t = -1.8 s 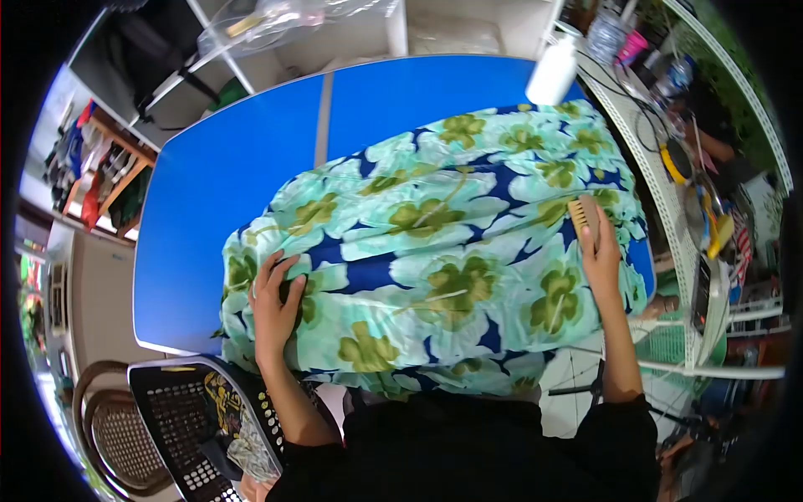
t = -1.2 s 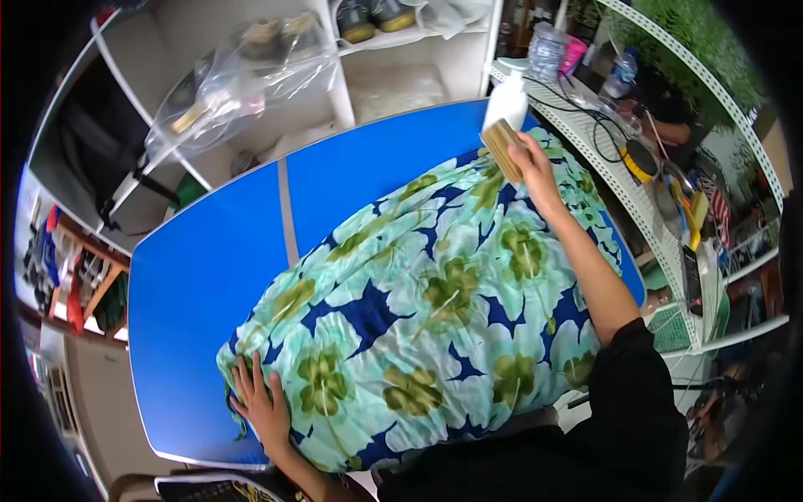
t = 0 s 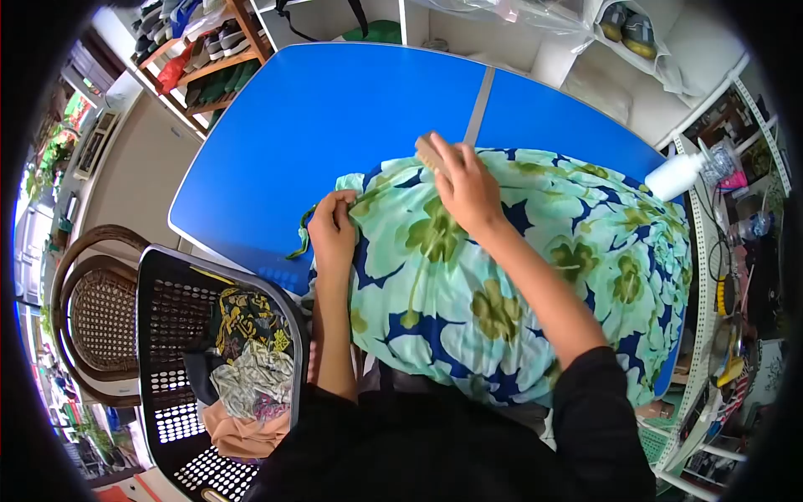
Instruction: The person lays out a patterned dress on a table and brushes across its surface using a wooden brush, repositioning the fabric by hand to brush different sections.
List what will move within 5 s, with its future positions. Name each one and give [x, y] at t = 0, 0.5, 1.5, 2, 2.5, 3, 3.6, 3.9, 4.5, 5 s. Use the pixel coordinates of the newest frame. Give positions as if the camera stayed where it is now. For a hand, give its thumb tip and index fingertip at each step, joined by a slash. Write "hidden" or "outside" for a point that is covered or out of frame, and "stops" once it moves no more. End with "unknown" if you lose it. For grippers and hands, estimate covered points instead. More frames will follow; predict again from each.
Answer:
green and navy floral dress: [521, 276] [518, 270] [534, 283] [538, 278] [553, 284] [531, 232] [584, 262] [580, 246] [583, 260] [584, 262]
wooden brush: [432, 156] [401, 197] [671, 296] [696, 332] [657, 288] [600, 228] [665, 345] [659, 305] [710, 316] [588, 370]
left hand: [339, 199]/[344, 192] [287, 208]/[293, 187] [308, 202]/[306, 200] [304, 202]/[302, 201] [434, 275]/[428, 225] [417, 177]/[421, 159] [482, 240]/[486, 215] [499, 288]/[508, 278] [498, 279]/[492, 276] [497, 268]/[477, 280]
right hand: [431, 180]/[419, 144] [423, 212]/[416, 175] [664, 303]/[677, 281] [690, 338]/[706, 328] [658, 297]/[670, 281] [611, 250]/[617, 220] [667, 346]/[676, 338] [661, 307]/[671, 295] [700, 333]/[713, 319] [604, 387]/[611, 349]

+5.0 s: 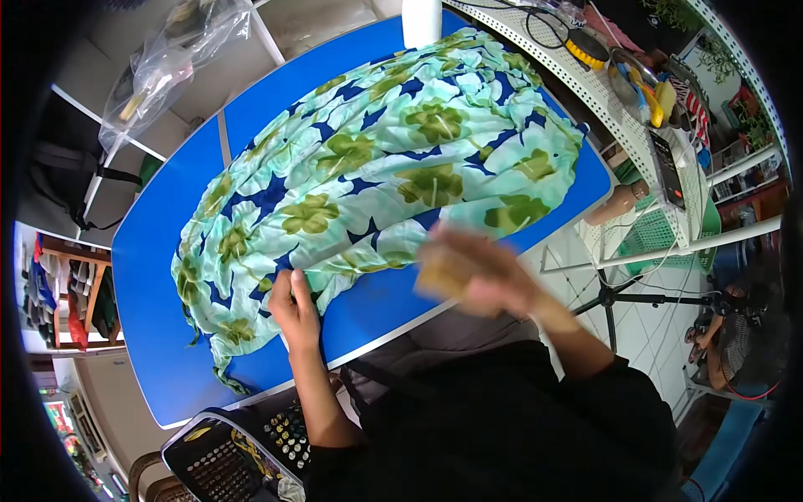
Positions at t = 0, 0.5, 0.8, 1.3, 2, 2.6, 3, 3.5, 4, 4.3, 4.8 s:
green and navy floral dress: [370, 182] [371, 180] [367, 181] [359, 184] [362, 183] [385, 195] [357, 174] [341, 183] [365, 166] [377, 179] [367, 184]
wooden brush: [445, 272] [576, 177] [607, 161] [540, 130] [520, 149] [589, 133] [513, 42] outside [359, 210] [588, 125] [601, 144]
left hand: [294, 270]/[299, 290] [301, 282]/[305, 293] [330, 278]/[326, 291] [341, 279]/[334, 291] [357, 289]/[335, 281] [288, 307]/[285, 293] [288, 292]/[267, 268] stops
right hand: [477, 273]/[460, 227] [586, 181]/[567, 161] [618, 158]/[610, 140] [552, 120]/[548, 115] [527, 147]/[527, 134] [591, 144]/[604, 119] [511, 47]/[521, 33] outside [380, 206]/[347, 183] [576, 129]/[582, 104] [590, 149]/[599, 125]

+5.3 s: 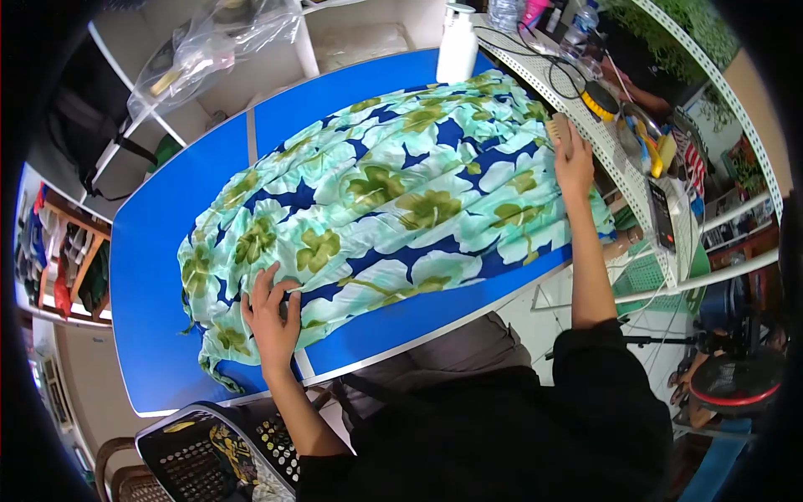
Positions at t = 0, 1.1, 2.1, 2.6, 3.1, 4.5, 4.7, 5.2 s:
green and navy floral dress: [383, 207] [350, 199] [393, 209] [412, 215] [418, 230] [402, 235] [392, 236] [354, 235]
wooden brush: [560, 136] [282, 220] [587, 201] [588, 225] [622, 304] [589, 203] [565, 196] [364, 94]
left hand: [296, 295]/[295, 290] [326, 315]/[324, 310] [319, 316]/[292, 281] [294, 311]/[284, 284] [393, 324]/[391, 318] [334, 313]/[329, 322] [263, 310]/[268, 319] [233, 311]/[242, 330]
right hand: [554, 143]/[562, 122] [304, 216]/[273, 201] [585, 208]/[596, 187] [587, 231]/[594, 211] [623, 304]/[620, 282] [585, 209]/[595, 191] [567, 196]/[573, 178] [364, 91]/[366, 79]

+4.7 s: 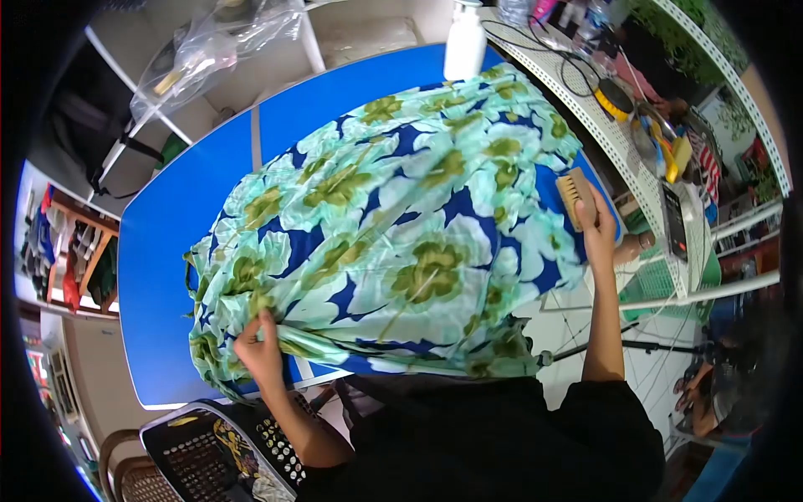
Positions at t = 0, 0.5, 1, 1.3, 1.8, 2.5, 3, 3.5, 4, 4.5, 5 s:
green and navy floral dress: [395, 238] [357, 237] [331, 245] [342, 242] [398, 232] [496, 481] [384, 261] [362, 296] [389, 267] [376, 254] [382, 242]
wooden brush: [576, 200] [368, 91] [365, 86] [365, 86] [365, 86] [365, 86] [365, 86] [365, 86] [365, 86] [365, 86] [359, 84]
left hand: [264, 312]/[269, 319] [236, 311]/[244, 330] [229, 318]/[241, 338] [227, 343]/[266, 346] [323, 358]/[280, 308] [160, 423]/[160, 415] [256, 267]/[234, 249] [216, 312]/[192, 306] [186, 297]/[182, 294] [245, 261]/[239, 244] [239, 254]/[234, 253]
right hand: [578, 201]/[585, 181] [369, 88]/[371, 76] [340, 236]/[323, 200] [382, 394]/[369, 318] [537, 248]/[547, 213] [667, 296]/[664, 258] [504, 170]/[509, 129] [513, 239]/[509, 206] [583, 98]/[577, 80] [385, 95]/[379, 75] [359, 96]/[365, 67]

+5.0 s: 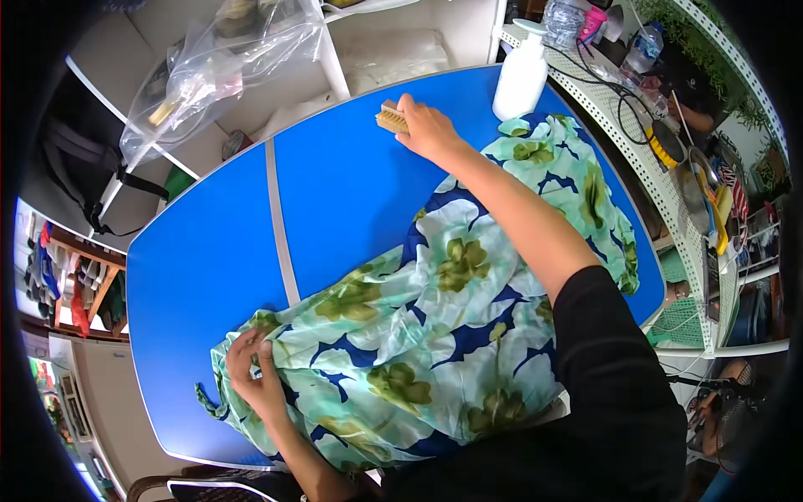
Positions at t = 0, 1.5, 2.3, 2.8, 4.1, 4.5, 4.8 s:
green and navy floral dress: [433, 326] [468, 334] [478, 351] [473, 361] [462, 399] [468, 395] [475, 385]
wooden brush: [395, 119] [607, 153] [599, 275] [624, 231] [582, 208] [540, 287] [537, 322]
left hand: [268, 343]/[263, 340] [222, 353]/[230, 347] [235, 347]/[243, 347] [247, 348]/[243, 344] [220, 368]/[228, 358] [210, 373]/[226, 369] [217, 365]/[232, 363]
right hand: [396, 134]/[403, 98] [602, 161]/[603, 135] [600, 285]/[598, 256] [629, 256]/[610, 203] [580, 222]/[583, 194] [559, 301]/[551, 284] [559, 321]/[555, 303]

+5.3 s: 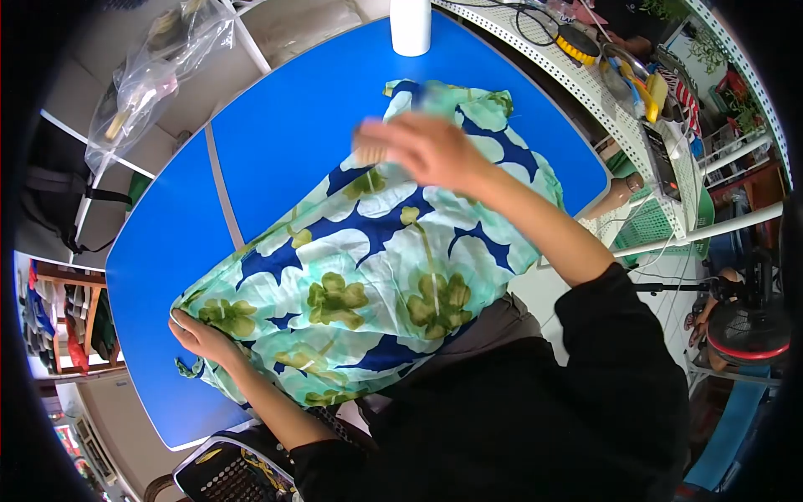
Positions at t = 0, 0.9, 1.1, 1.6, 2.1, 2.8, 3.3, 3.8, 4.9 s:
green and navy floral dress: [376, 257] [343, 276] [346, 278] [376, 224] [330, 260] [288, 293] [288, 295] [288, 295] [338, 222]
wooden brush: [373, 142] [528, 137] [473, 210] [408, 64] [335, 108] [264, 374] [238, 384] [210, 360] [391, 69]
left hand: [172, 311]/[188, 309] [175, 310]/[188, 307] [178, 307]/[190, 303] [309, 309]/[264, 268] [316, 302]/[268, 275] [225, 344]/[213, 330] [187, 392]/[181, 375] [198, 421]/[185, 410] [255, 238]/[238, 225]
right hand: [401, 139]/[380, 115] [518, 147]/[525, 122] [492, 204]/[488, 173] [414, 76]/[408, 51] [335, 130]/[323, 104] [267, 343]/[244, 358] [251, 359]/[225, 379] [226, 343]/[202, 356] [399, 81]/[394, 57]

